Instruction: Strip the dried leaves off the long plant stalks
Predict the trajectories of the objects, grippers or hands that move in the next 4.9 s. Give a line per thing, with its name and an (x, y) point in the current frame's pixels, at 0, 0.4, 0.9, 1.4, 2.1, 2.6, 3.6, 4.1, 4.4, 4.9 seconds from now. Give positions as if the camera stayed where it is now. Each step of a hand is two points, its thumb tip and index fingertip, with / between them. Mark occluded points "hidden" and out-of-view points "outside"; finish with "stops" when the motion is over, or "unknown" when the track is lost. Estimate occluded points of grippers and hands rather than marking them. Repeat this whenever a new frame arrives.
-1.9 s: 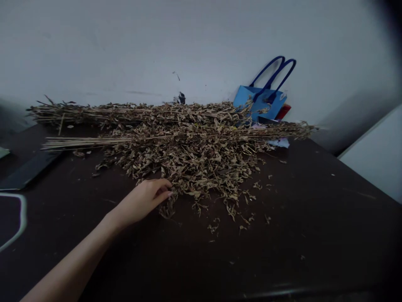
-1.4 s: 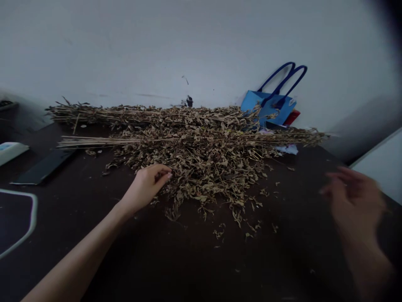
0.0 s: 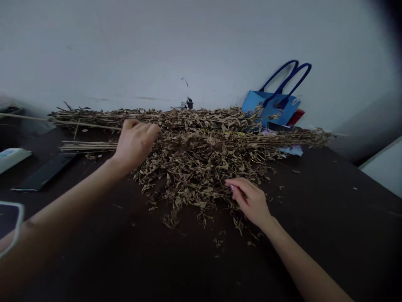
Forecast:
long dried plant stalk: (129, 130) (151, 173) (165, 144) (240, 106) (187, 138) (183, 146) (154, 183) (144, 193) (146, 194) (151, 191)
left hand: (154, 135)/(157, 136) (195, 185)/(198, 188) (214, 225)/(227, 215) (195, 195)/(205, 185) (178, 222)/(185, 200) (224, 258)/(236, 240) (178, 183)/(181, 179) (189, 195)/(191, 194) (193, 198)/(196, 203) (190, 195)/(189, 202)
right hand: (235, 188)/(227, 182) (230, 197)/(221, 188) (238, 190)/(229, 183) (271, 178)/(267, 171) (256, 184)/(249, 182) (247, 187)/(241, 185) (231, 199)/(224, 196) (225, 205)/(219, 203) stops

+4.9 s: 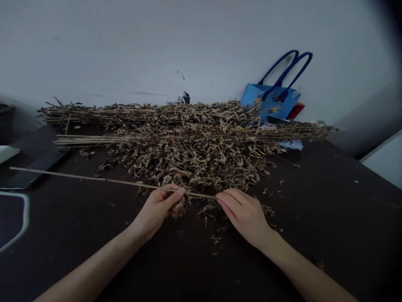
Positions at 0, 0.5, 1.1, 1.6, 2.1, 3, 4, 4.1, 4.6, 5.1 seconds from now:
long dried plant stalk: (143, 185) (139, 185) (140, 182) (137, 201) (135, 200) (132, 182) (132, 175) (131, 174) (129, 187) (128, 187)
left hand: (186, 189)/(184, 196) (189, 196)/(188, 197) (183, 190)/(185, 184) (198, 208)/(201, 207) (197, 210)/(199, 202) (181, 188)/(182, 189) (179, 185)/(179, 180) (180, 187)/(181, 182) (188, 198)/(185, 194) (183, 196)/(184, 195)
right hand: (223, 199)/(216, 199) (223, 199)/(216, 199) (223, 201)/(216, 198) (217, 209)/(210, 208) (215, 212)/(208, 210) (240, 186)/(232, 181) (234, 194)/(229, 199) (231, 197)/(226, 201) (229, 199)/(223, 202) (228, 201)/(223, 203)

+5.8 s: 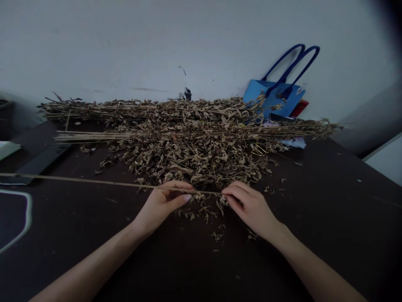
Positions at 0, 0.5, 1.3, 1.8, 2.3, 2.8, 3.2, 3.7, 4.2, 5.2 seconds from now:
long dried plant stalk: (129, 185) (129, 191) (131, 190) (132, 193) (131, 187) (130, 187) (130, 166) (143, 127) (135, 157) (137, 178)
left hand: (191, 196)/(191, 188) (193, 197)/(191, 197) (190, 193)/(185, 203) (196, 199)/(187, 203) (192, 199)/(186, 201) (188, 197)/(187, 202) (176, 184)/(174, 188) (184, 228)/(187, 226) (188, 200)/(190, 185) (178, 182)/(180, 185)
right hand: (229, 195)/(222, 196) (228, 200)/(220, 198) (226, 204)/(219, 202) (228, 204)/(219, 202) (225, 204)/(218, 203) (221, 204)/(216, 207) (225, 201)/(221, 206) (231, 194)/(230, 198) (230, 196)/(226, 199) (242, 202)/(226, 188)

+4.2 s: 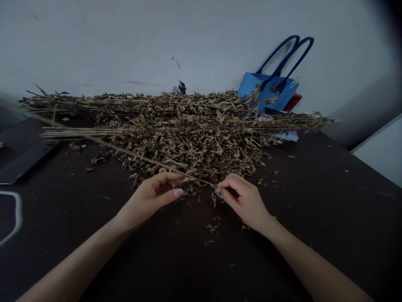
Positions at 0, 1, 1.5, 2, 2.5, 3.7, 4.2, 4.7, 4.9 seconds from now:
long dried plant stalk: (126, 152) (129, 173) (126, 173) (120, 172) (119, 171) (120, 171) (121, 175) (124, 166) (124, 160)
left hand: (182, 194)/(184, 179) (172, 176)/(174, 179) (173, 176)/(174, 179) (166, 172)/(168, 175) (165, 169)/(166, 173) (169, 175)/(173, 179) (174, 179)/(177, 179) (184, 188)/(183, 190) (183, 187)/(181, 191)
right hand: (224, 188)/(220, 192) (234, 193)/(219, 180) unknown

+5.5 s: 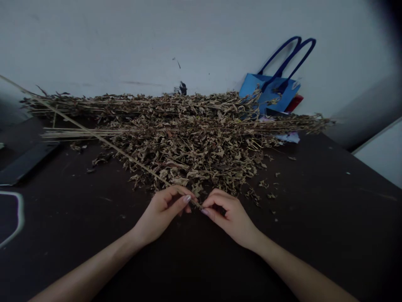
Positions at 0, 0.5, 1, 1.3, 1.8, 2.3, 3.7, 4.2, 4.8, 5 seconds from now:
long dried plant stalk: (126, 155) (126, 160) (125, 170) (125, 174) (125, 171) (126, 160) (124, 177) (127, 169) (125, 188) (121, 197)
left hand: (191, 197)/(194, 199) (192, 201)/(191, 208) (191, 202)/(195, 205) (191, 204)/(195, 203) (190, 203)/(190, 208) (192, 204)/(193, 198) (190, 204)/(189, 215) (194, 208)/(196, 210) (191, 206)/(194, 212) (188, 206)/(193, 215)

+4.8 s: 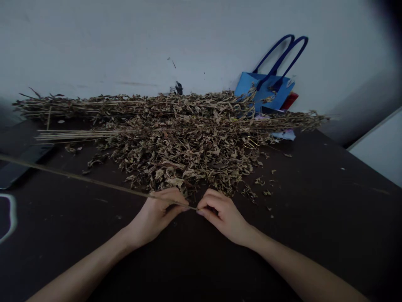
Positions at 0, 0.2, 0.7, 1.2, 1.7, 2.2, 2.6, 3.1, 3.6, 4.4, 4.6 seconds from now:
long dried plant stalk: (118, 188) (115, 197) (117, 192) (119, 192) (121, 172) (123, 154) (125, 152) (125, 147) (125, 149) (131, 136) (132, 133)
left hand: (186, 205)/(189, 210) (183, 205)/(188, 213) (190, 208)/(187, 211) (190, 202)/(180, 215) (190, 206)/(179, 214) (185, 209)/(189, 204) (179, 200)/(188, 201) (184, 195)/(186, 199) (185, 196)/(186, 197) (189, 202)/(186, 207) (190, 204)/(187, 209)
right hand: (200, 210)/(200, 215) (199, 211)/(199, 216) (203, 207)/(201, 212) (205, 206)/(202, 212) (200, 213)/(202, 217) (198, 214)/(202, 217) (197, 217)/(201, 220) (201, 204)/(198, 213) (198, 216)/(202, 215) (203, 221)/(194, 225) (203, 222)/(197, 228)

